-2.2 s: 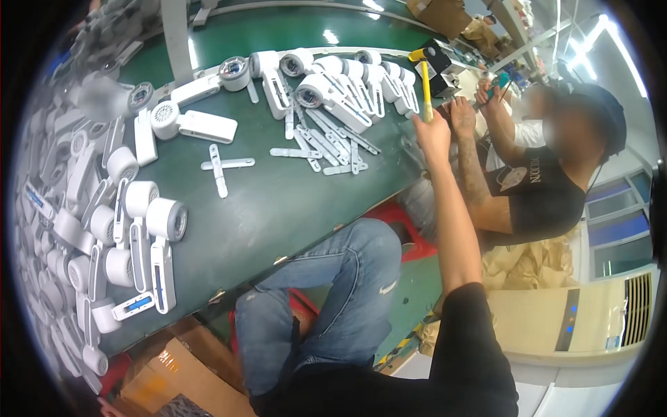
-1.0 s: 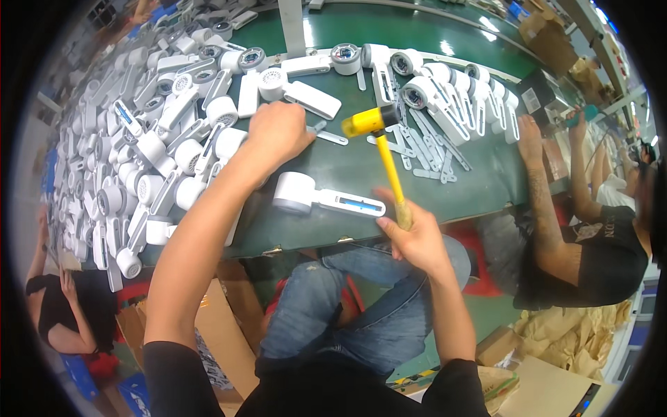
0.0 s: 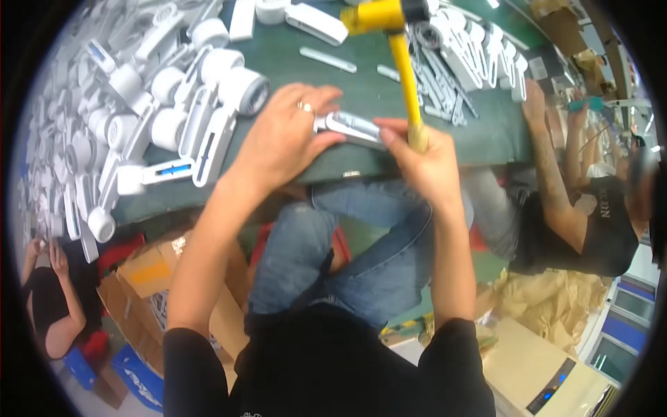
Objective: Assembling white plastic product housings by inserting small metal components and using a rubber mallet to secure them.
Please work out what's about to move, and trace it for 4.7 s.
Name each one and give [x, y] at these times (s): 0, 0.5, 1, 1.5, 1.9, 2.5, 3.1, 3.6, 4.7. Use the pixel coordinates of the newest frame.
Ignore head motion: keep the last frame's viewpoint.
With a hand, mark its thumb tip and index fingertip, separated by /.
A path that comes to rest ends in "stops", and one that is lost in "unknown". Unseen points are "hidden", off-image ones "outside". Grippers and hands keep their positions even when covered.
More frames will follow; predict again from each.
yellow rubber mallet: [404, 71] [375, 74] [406, 79] [436, 131] [412, 177] [410, 177] [456, 179] [393, 149] [377, 152]
white handheld fan housing: [325, 123] [332, 126] [342, 127] [342, 128] [350, 128] [350, 131] [354, 122] [341, 111] [335, 111]
gray cover strip: [355, 124] [354, 127] [359, 128] [366, 130] [369, 130] [366, 131] [348, 150] [320, 119] [317, 119]
left hand: [334, 135]/[337, 95] [337, 136]/[339, 123] [331, 135]/[340, 119] [342, 138]/[361, 128] [346, 135]/[363, 124] [347, 137]/[360, 126] [339, 136]/[366, 130] [302, 138]/[316, 118] [311, 138]/[285, 78]
right hand: [384, 136]/[378, 128] [381, 136]/[375, 129] [379, 126]/[375, 132] [429, 197]/[430, 164] [420, 242]/[432, 202] [412, 243]/[422, 206] [446, 244]/[451, 206] [400, 230]/[408, 186] [377, 233]/[385, 183]

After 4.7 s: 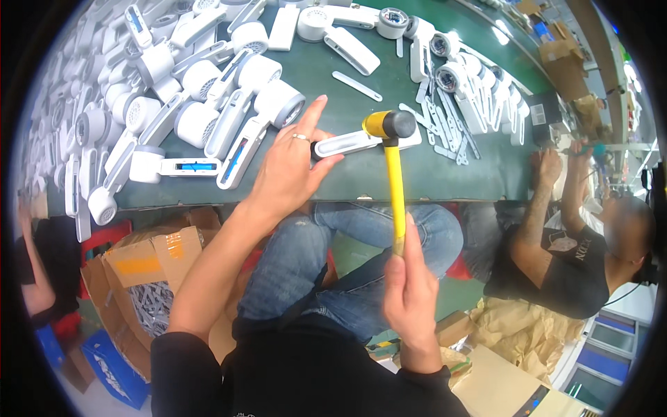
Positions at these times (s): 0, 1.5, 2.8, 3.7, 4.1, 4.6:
yellow rubber mallet: [395, 182] [523, 142] [482, 132] [394, 127] [392, 115] [422, 128]
white handheld fan housing: [363, 140] [48, 235] hidden hidden hidden hidden
white handheld fan housing: hidden [467, 116] [320, 162] [334, 161] [343, 164] [346, 160]
gray cover strip: [342, 144] [54, 246] hidden hidden hidden hidden
left hand: [333, 160]/[322, 99] [54, 247]/[49, 250] [409, 108]/[411, 103] [342, 174]/[349, 143] [346, 177]/[349, 160] [352, 171]/[366, 167]
right hand: [385, 254]/[399, 211] [488, 176]/[491, 164] [443, 155]/[437, 151] [386, 172]/[391, 169] [385, 167]/[383, 167] [409, 174]/[399, 167]

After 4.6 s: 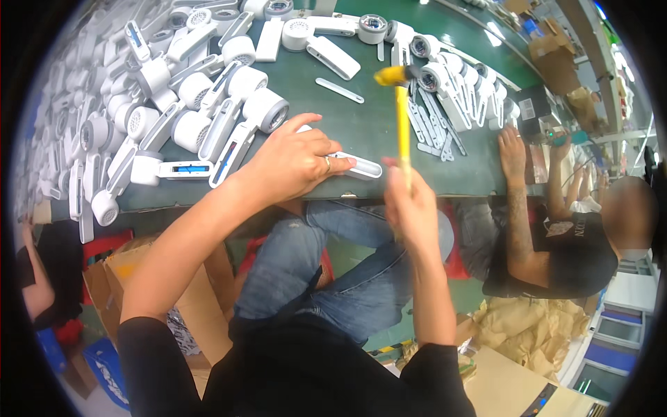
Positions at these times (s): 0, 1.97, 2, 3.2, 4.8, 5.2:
yellow rubber mallet: [402, 125] [397, 194] [396, 193] [366, 198] hidden [529, 147]
white handheld fan housing: [331, 161] [378, 155] [375, 155] [382, 161] [320, 184] [45, 236]
gray cover strip: [355, 165] [361, 155] [357, 155] [352, 160] [271, 202] [48, 248]
left hand: [335, 169]/[349, 165] [342, 169]/[359, 155] [342, 169]/[359, 155] [346, 176]/[321, 103] [259, 229]/[260, 210] [50, 247]/[45, 254]
right hand: [391, 169]/[383, 164] [400, 251]/[416, 216] [392, 245]/[407, 211] [375, 262]/[386, 216] [543, 164]/[552, 164] [502, 167]/[503, 161]

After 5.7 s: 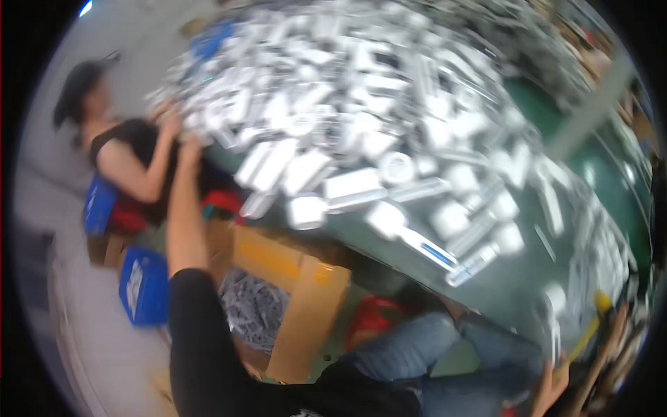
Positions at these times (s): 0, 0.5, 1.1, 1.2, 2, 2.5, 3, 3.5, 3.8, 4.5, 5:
yellow rubber mallet: [587, 336] [546, 281] [587, 300] [590, 308] [579, 314] [559, 285] [548, 271] [553, 275] [559, 318] [536, 356] [526, 350]
white handheld fan housing: [552, 318] [512, 296] [515, 296] [515, 296] [515, 296] [508, 295] [510, 297] [512, 299] stops
gray cover strip: hidden hidden hidden hidden [533, 314] [521, 303] [517, 303] [521, 301] [522, 305] stops
left hand: [196, 136]/[199, 139] [258, 117]/[256, 92] [556, 281]/[559, 281] [557, 280]/[562, 279] [537, 313]/[537, 293] [503, 304]/[536, 270] [505, 306]/[512, 298] [508, 307]/[523, 307] stops
right hand: [552, 356]/[567, 342] [529, 322]/[537, 307] [561, 310]/[557, 307] [563, 313]/[559, 310] [535, 332]/[536, 319] [528, 315]/[526, 307] [527, 312]/[525, 302] [526, 306]/[517, 301] [537, 354]/[538, 332] [508, 391]/[529, 371] [502, 385]/[523, 364]

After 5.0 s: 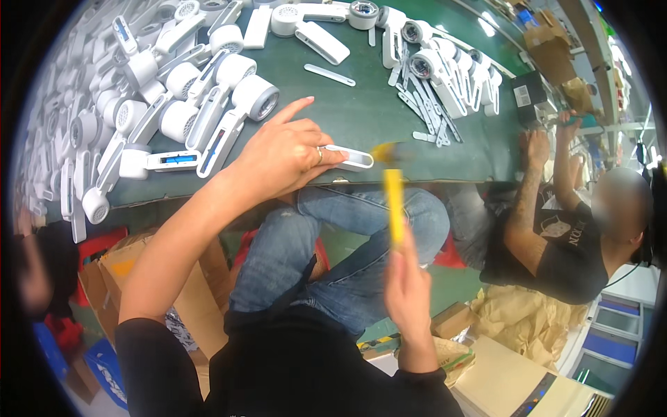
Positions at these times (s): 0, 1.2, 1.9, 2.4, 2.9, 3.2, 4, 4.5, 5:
yellow rubber mallet: [395, 203] [393, 167] [385, 177] [516, 108] [553, 113] [397, 103] [424, 116] [364, 111] [457, 114]
white handheld fan housing: [325, 154] [371, 129] [371, 133] [381, 133] [254, 142] [45, 249] hidden hidden hidden
white handheld fan housing: hidden hidden hidden hidden [502, 74] [324, 129] [349, 123] [297, 140] [320, 142]
gray cover strip: [348, 156] [352, 136] [346, 139] [355, 141] [234, 169] [50, 261] hidden hidden hidden
left hand: [328, 163]/[343, 156] [337, 155]/[351, 137] [338, 154]/[330, 99] [336, 156]/[344, 119] [215, 208]/[210, 189] [53, 269]/[47, 271] unknown
right hand: [392, 255]/[405, 220] [389, 221]/[404, 188] [388, 237]/[398, 201] [497, 123]/[508, 123] [524, 132]/[531, 126] [384, 152]/[386, 139] [399, 157]/[407, 147] [366, 166]/[368, 138] [418, 133]/[416, 128]

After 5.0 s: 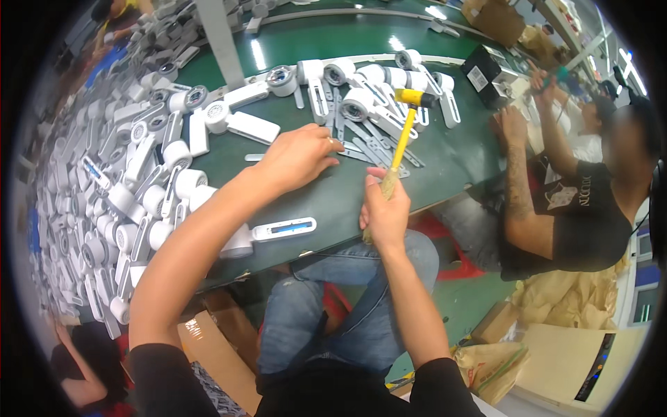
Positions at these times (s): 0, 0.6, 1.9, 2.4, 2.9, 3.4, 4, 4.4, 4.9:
yellow rubber mallet: [402, 141] [362, 150] [306, 170] [325, 174] [346, 253] [366, 248] [364, 243] [382, 233] [365, 221]
white handheld fan housing: [263, 234] [263, 234] [265, 232] [270, 232] [274, 230] [271, 232] [273, 231] [290, 206] [288, 201]
gray cover strip: hidden [312, 205] [291, 226] [296, 223] [296, 222] [296, 223] [299, 224] [290, 223] [281, 208]
left hand: [329, 163]/[336, 151] [278, 200]/[279, 195] [275, 243]/[270, 230] [281, 235]/[294, 226] [282, 234]/[294, 226] [283, 235]/[295, 227] [283, 228]/[297, 216] [286, 240]/[286, 214] [277, 227]/[276, 209]
right hand: [369, 177]/[368, 172] [338, 205]/[336, 189] [308, 220]/[308, 219] [332, 225]/[327, 210] [370, 300]/[367, 263] [369, 298]/[369, 262] [379, 291]/[378, 260] [388, 295]/[389, 259] [364, 290]/[368, 250]

